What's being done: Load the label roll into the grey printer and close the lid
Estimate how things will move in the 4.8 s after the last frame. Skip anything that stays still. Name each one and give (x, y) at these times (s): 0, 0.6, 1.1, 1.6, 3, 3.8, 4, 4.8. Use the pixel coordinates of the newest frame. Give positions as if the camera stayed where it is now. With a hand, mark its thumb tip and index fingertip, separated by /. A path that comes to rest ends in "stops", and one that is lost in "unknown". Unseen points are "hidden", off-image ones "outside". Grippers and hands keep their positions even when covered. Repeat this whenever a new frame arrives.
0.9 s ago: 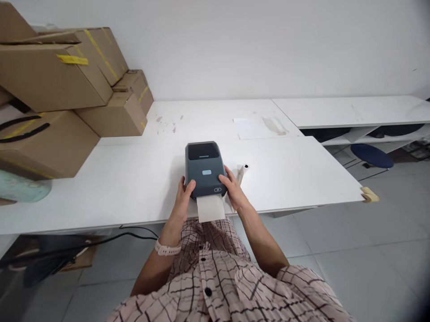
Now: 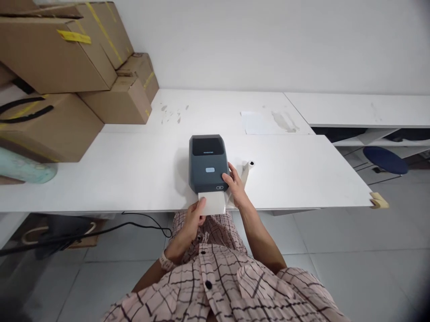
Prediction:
grey label printer with hinged lid: (208, 164) (207, 164) (208, 164) (209, 157) (208, 152) stops
large white label roll: hidden hidden hidden (206, 158) (239, 140) (233, 150) stops
small white label roll: (249, 167) (249, 167) (249, 167) (249, 167) (249, 167) (250, 167) (225, 162) (205, 166)
left hand: (208, 201)/(202, 213) (189, 197)/(190, 207) (194, 184)/(187, 171) (188, 155)/(183, 144) (195, 165)/(192, 153) (194, 165)/(191, 153) (195, 165)/(191, 153) (200, 161)/(193, 150)
right hand: (223, 173)/(226, 161) (206, 182)/(204, 164) (224, 187)/(232, 170) (224, 147)/(234, 124) (239, 149)/(236, 117) (250, 172)/(243, 167) (226, 169)/(216, 161) (205, 189)/(198, 179)

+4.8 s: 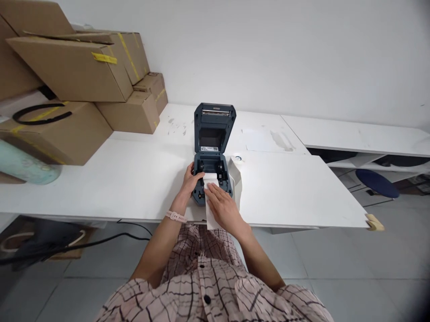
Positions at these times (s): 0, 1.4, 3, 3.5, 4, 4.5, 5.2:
grey label printer with hinged lid: (212, 163) (214, 172) (214, 176) (214, 172) (213, 166) (210, 161) (212, 163)
small white label roll: (210, 178) (213, 178) hidden hidden (214, 182) (215, 177) (289, 192)
right hand: (209, 200)/(202, 190) (243, 146)/(232, 132) (215, 195)/(220, 174) (227, 192)/(240, 168) (239, 130)/(253, 113) (202, 172)/(204, 175) (278, 188)/(265, 183)

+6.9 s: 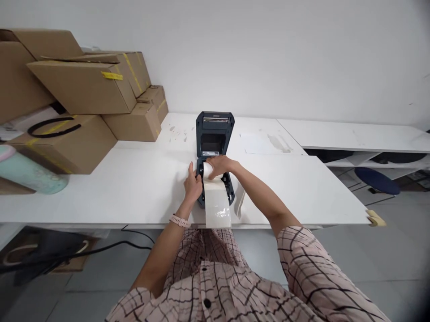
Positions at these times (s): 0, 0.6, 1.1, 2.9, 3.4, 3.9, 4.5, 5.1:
grey label printer with hinged lid: (215, 165) (213, 165) (214, 166) (214, 167) (216, 178) stops
left hand: (199, 176)/(192, 162) (199, 176)/(192, 163) (199, 175)/(194, 164) (210, 198)/(194, 184) (194, 186)/(188, 179) (204, 188)/(199, 181) (205, 191)/(199, 184) (221, 219)/(213, 228)
right hand: (209, 180)/(208, 167) (211, 203)/(207, 191) (210, 203)/(208, 190) (236, 111)/(227, 107) (230, 185)/(230, 172) (228, 187)/(231, 180) (228, 189)/(230, 182) (219, 193)/(217, 179)

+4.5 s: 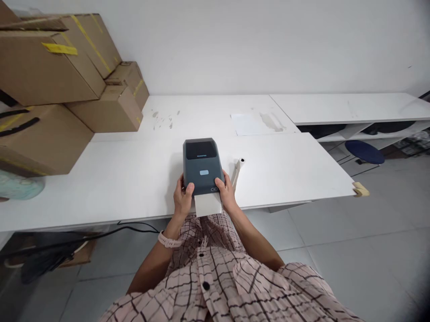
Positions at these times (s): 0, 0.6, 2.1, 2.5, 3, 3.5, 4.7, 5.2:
grey label printer with hinged lid: (203, 166) (201, 169) (201, 158) (200, 151) stops
large white label roll: (200, 160) (200, 160) (200, 160) (200, 160) (200, 161) (230, 130) (226, 143) (226, 143)
small white label roll: (241, 164) (241, 164) (241, 164) (241, 164) (241, 164) (241, 164) (198, 163) (200, 166)
left hand: (191, 181)/(186, 174) (209, 209)/(202, 217) (178, 151)/(175, 139) (188, 168)/(186, 162) (187, 167)/(187, 162) (186, 167)/(187, 161) (187, 167)/(187, 160) (193, 166)/(188, 158)
right hand: (216, 177)/(219, 168) (206, 183)/(202, 168) (216, 145)/(223, 125) (200, 106)/(215, 85) (200, 169)/(188, 154) (228, 136)/(228, 108) (199, 166)/(189, 160) (206, 187)/(196, 180)

